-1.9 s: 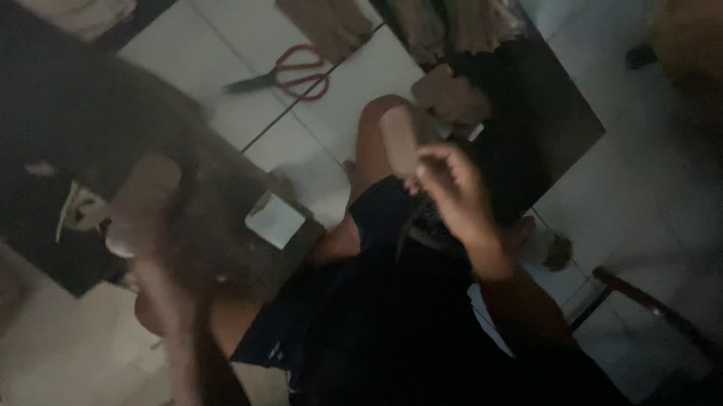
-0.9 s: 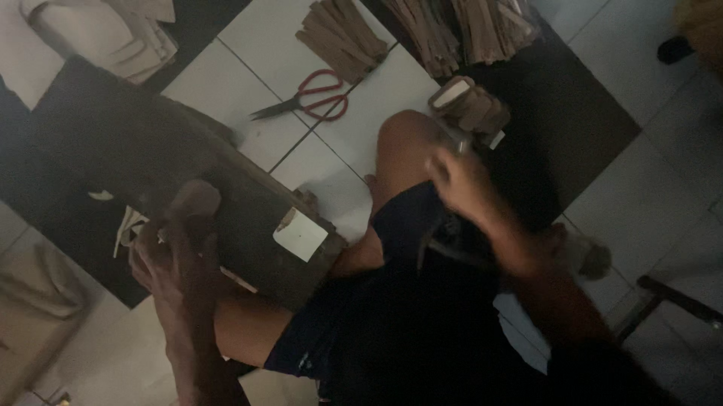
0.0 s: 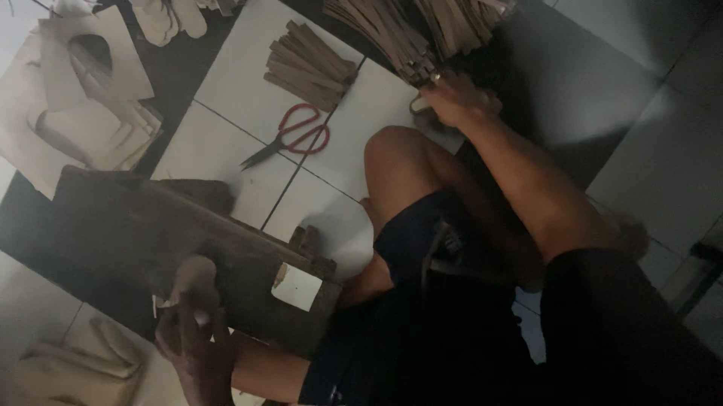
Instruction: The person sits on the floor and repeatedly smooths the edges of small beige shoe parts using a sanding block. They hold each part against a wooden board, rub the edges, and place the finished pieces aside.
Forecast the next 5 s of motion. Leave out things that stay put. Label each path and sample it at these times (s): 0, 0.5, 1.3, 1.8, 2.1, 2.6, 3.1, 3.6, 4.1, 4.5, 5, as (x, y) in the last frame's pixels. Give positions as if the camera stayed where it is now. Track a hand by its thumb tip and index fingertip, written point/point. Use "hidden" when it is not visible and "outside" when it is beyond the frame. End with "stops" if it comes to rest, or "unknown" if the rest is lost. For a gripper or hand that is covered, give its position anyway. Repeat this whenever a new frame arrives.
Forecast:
beige oval shoe part with white backing: (200, 314) (187, 330) (300, 239) (308, 239) (309, 229) (318, 214) (320, 211) (323, 203) (324, 230) (333, 227) (334, 228)
left hand: (223, 314)/(186, 294) (206, 312)/(179, 302) (297, 252)/(279, 232) (300, 252)/(290, 238) (296, 256)/(294, 237) (307, 233)/(298, 224) (307, 240)/(305, 227) (322, 239)/(304, 221) (302, 237)/(296, 232) stops
right hand: (437, 105)/(427, 84) (456, 100)/(453, 88) (307, 222)/(285, 220) (309, 222)/(301, 224) (318, 224)/(310, 226) (309, 207)/(315, 202) (313, 199)/(318, 202) (315, 189)/(320, 191) (318, 219)/(318, 209) (330, 213)/(333, 208) (331, 215)/(334, 209)

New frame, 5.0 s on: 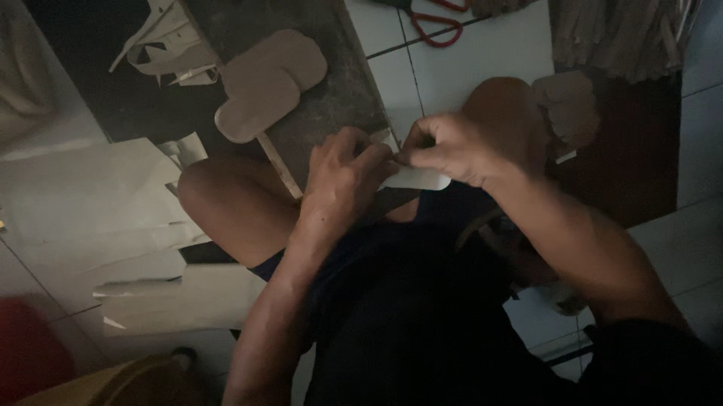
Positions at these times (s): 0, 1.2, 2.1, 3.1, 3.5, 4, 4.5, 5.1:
beige oval shoe part with white backing: (409, 177) (410, 179) (411, 180) (408, 188) (409, 188) (406, 188) (403, 190) (396, 190)

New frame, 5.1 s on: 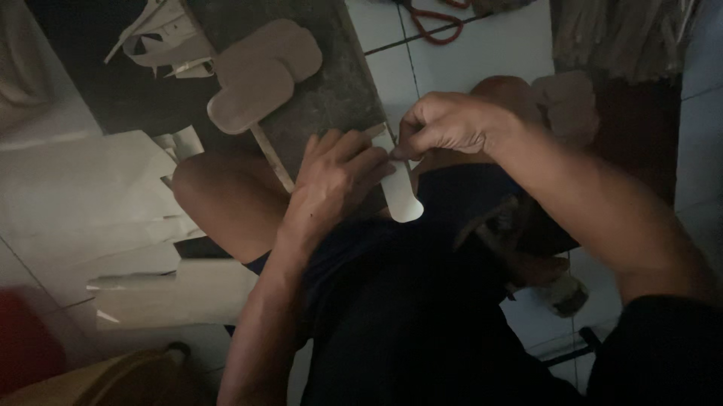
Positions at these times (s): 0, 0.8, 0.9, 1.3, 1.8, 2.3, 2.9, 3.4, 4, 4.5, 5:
beige oval shoe part with white backing: (398, 187) (399, 189) (398, 189) (399, 189) (397, 191) (393, 193) (389, 193) stops

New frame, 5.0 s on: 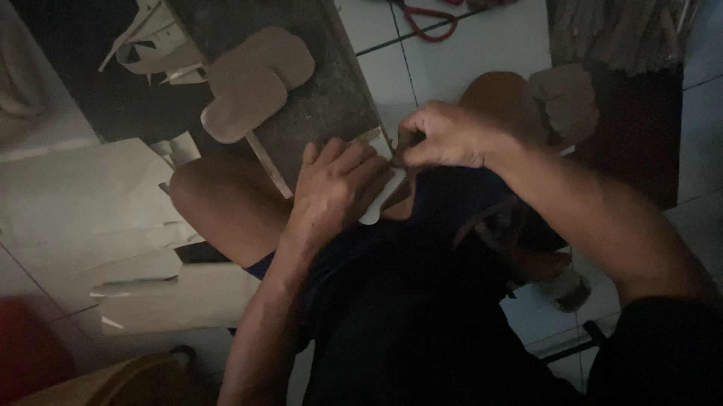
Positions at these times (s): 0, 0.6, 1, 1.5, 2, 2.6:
beige oval shoe part with white backing: (382, 195) (384, 191) (390, 186) (393, 179) (396, 178) (398, 173)
right hand: (406, 163)/(404, 158) (402, 162)/(406, 161) (395, 158)/(404, 159) (405, 133)/(400, 144) (394, 138)/(400, 150) (396, 127)/(399, 136)

